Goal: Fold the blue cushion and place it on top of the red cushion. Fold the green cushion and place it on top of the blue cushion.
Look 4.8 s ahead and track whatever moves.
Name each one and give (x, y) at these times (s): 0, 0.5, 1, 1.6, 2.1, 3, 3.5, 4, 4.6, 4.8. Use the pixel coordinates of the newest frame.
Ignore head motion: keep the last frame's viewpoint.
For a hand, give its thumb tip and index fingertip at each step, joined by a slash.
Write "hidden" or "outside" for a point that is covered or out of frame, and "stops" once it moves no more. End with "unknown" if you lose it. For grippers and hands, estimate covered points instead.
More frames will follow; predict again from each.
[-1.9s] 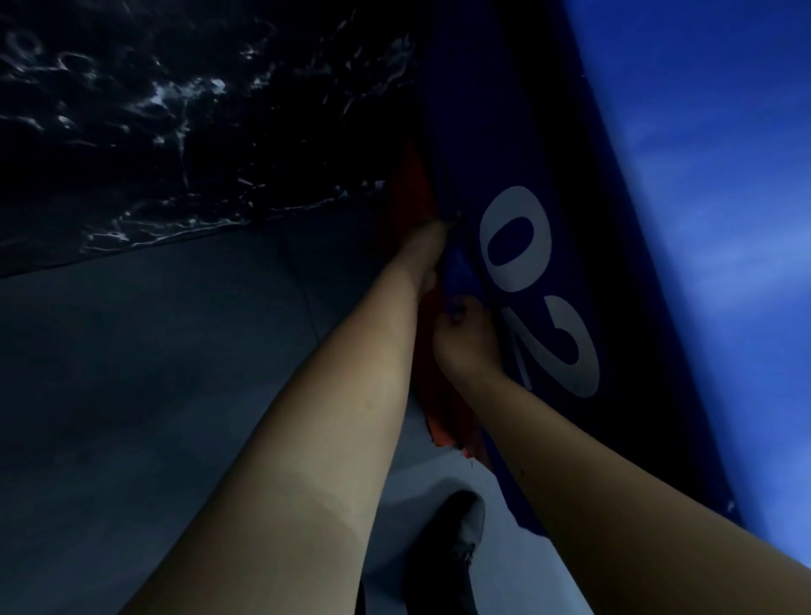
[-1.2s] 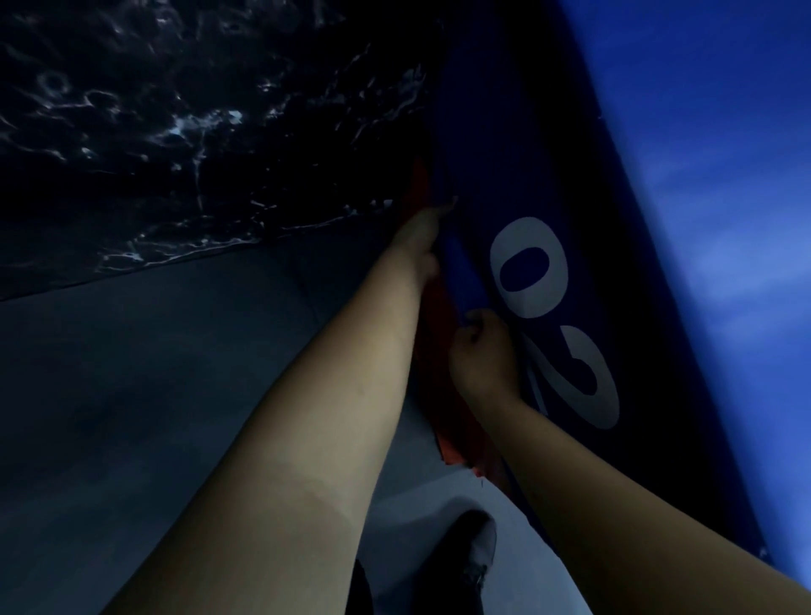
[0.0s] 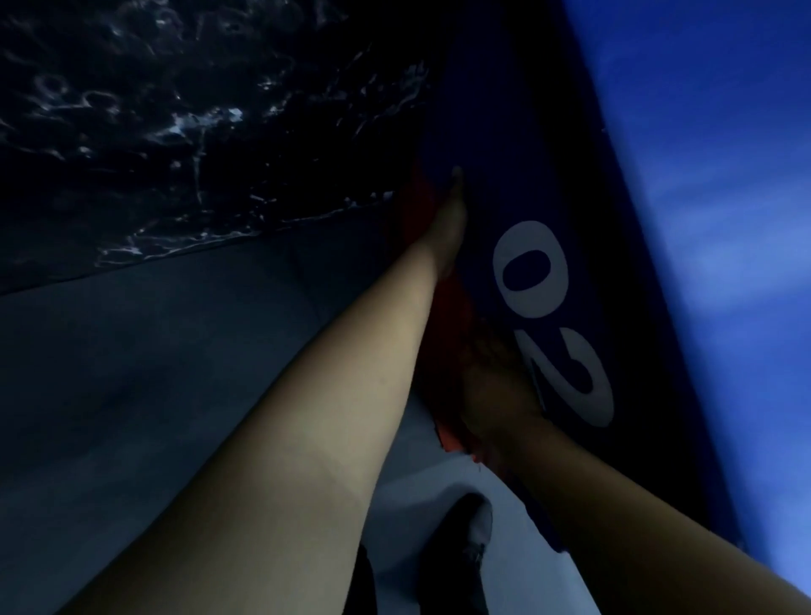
left hand: (465, 172)/(464, 197) (528, 371)/(527, 380) (561, 461)/(539, 462) outside unknown
right hand: (455, 396)/(472, 350) (512, 521)/(502, 454) outside/(527, 555) outside unknown

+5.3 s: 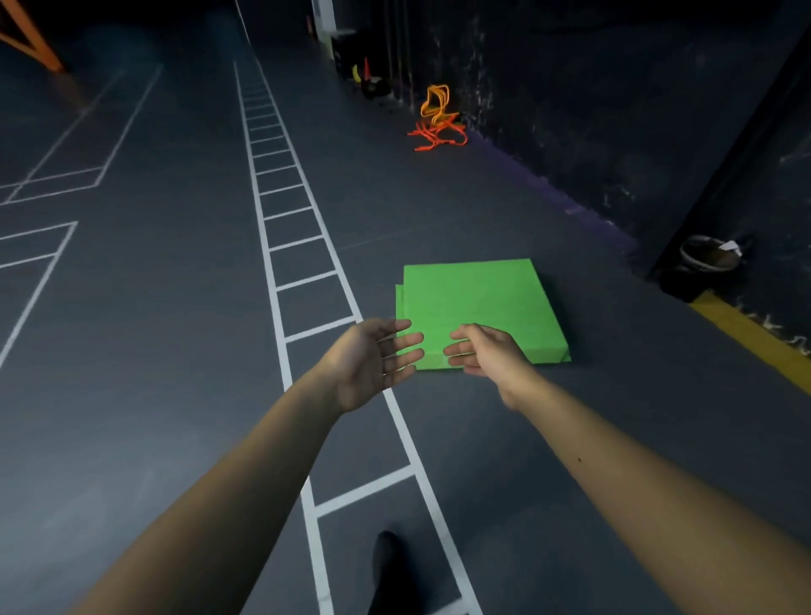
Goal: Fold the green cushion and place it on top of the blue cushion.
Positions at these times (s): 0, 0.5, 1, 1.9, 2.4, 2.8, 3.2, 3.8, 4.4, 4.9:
green plyo soft box cushion: (479, 311) (479, 311) (479, 311) (479, 311) (479, 311) (479, 311) (479, 311) (469, 278) (489, 240) (481, 240)
left hand: (394, 322)/(410, 326) (374, 183)/(382, 192) (397, 136)/(397, 137) (421, 250)/(420, 253) (411, 323)/(424, 324) (411, 340)/(427, 340) (412, 331)/(426, 331) (437, 275)/(453, 270) (438, 197)/(439, 201) (439, 199)/(438, 204)
right hand: (461, 331)/(448, 340) (434, 212)/(427, 213) (432, 166)/(428, 170) (413, 287)/(411, 282) (407, 352)/(403, 350) (412, 363)/(410, 360) (416, 359)/(411, 361) (430, 297)/(419, 307) (441, 213)/(427, 226) (456, 197)/(467, 220)

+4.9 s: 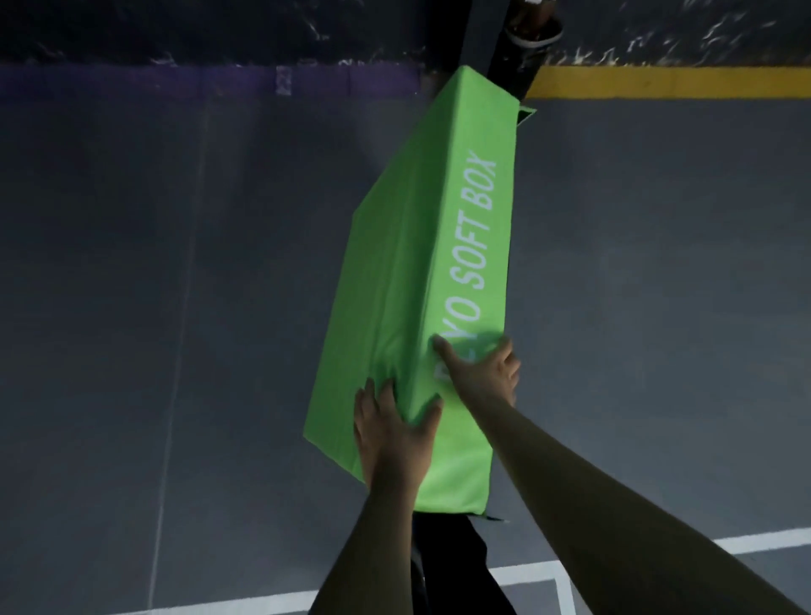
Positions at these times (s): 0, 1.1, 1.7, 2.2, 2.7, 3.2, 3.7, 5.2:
green plyo soft box cushion: (424, 298) (385, 271) (508, 226) outside outside outside outside outside
left hand: (438, 399)/(387, 383) (348, 275)/(340, 271) (552, 154)/(532, 159) unknown
right hand: (437, 337)/(509, 342) (373, 267)/(378, 280) (614, 111)/(610, 145) unknown

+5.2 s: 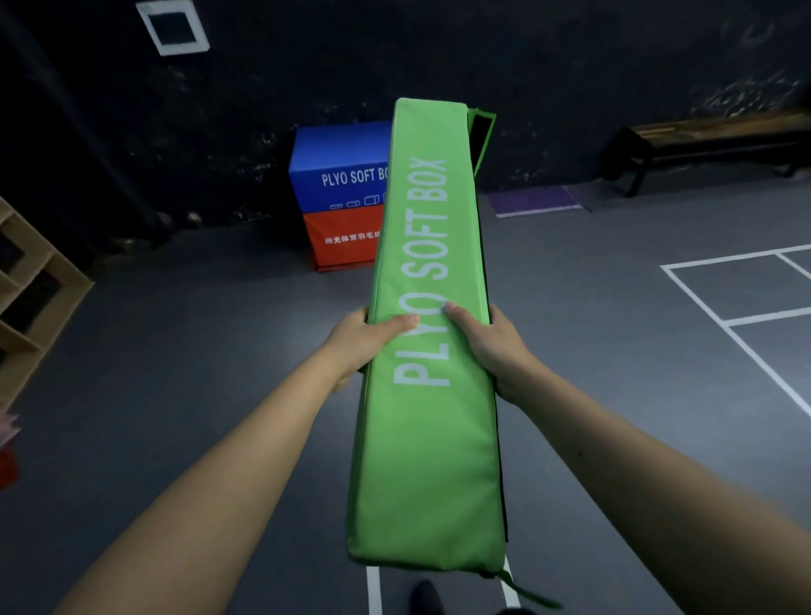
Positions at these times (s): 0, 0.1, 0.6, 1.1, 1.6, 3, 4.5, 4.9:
green plyo soft box cushion: (428, 330) (429, 290) (408, 132) (348, 45) (331, 28) (343, 93) (366, 107) (369, 110)
left hand: (419, 320)/(409, 317) (422, 276)/(414, 274) (409, 116)/(399, 117) (345, 28)/(340, 29) (326, 18)/(324, 16) (281, 94)/(268, 99) (350, 121)/(339, 124) (378, 120)/(368, 120)
right hand: (445, 307)/(456, 309) (445, 265)/(455, 272) (425, 116)/(431, 131) (361, 34)/(372, 53) (342, 25)/(352, 42) (353, 121)/(343, 136) (422, 122)/(437, 124) (430, 119)/(442, 138)

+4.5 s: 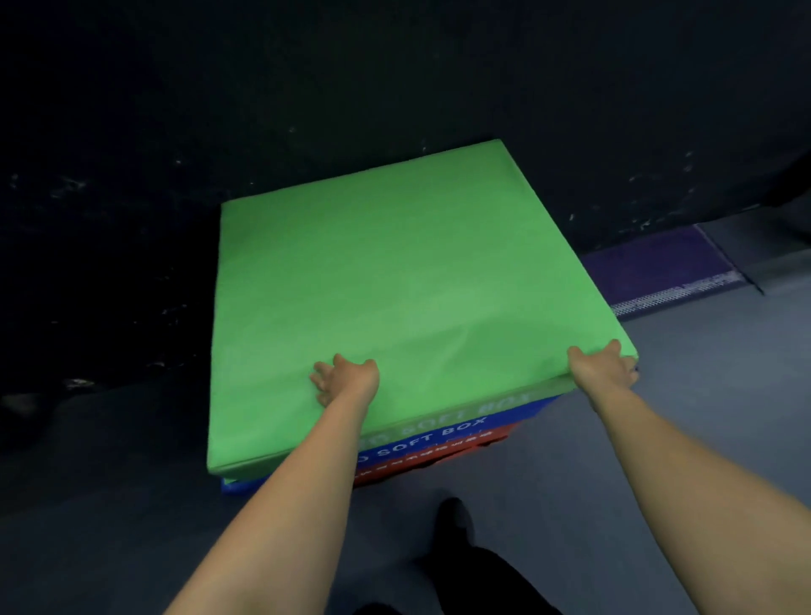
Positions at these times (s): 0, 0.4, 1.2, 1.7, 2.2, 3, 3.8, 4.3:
green plyo soft box cushion: (399, 298) (405, 292) (412, 286) (403, 284) (389, 290) (365, 304) (282, 307) (276, 305)
left hand: (364, 366)/(333, 358) (438, 333)/(405, 316) (346, 352)/(313, 345) (222, 413)/(187, 439) (217, 433)/(206, 461) (165, 441)/(186, 455) (215, 441)/(226, 439) (231, 440)/(230, 447)
right hand: (575, 353)/(615, 346) (590, 327)/(605, 348) (580, 336)/(634, 361) (470, 355)/(511, 409) (454, 372)/(490, 407) (363, 373)/(408, 346) (185, 390)/(198, 341) (185, 396)/(195, 345)

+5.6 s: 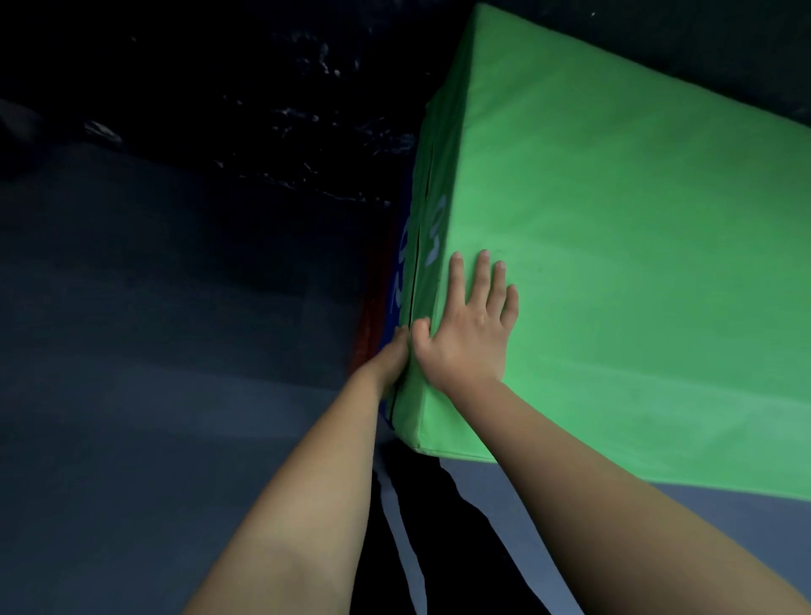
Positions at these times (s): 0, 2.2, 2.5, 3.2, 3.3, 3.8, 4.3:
right hand: (422, 319)/(462, 257) (440, 97)/(453, 92) (435, 95)/(456, 85) (430, 221)/(469, 165) (435, 239)/(475, 189) (441, 249)/(475, 200) (616, 371)/(639, 341)

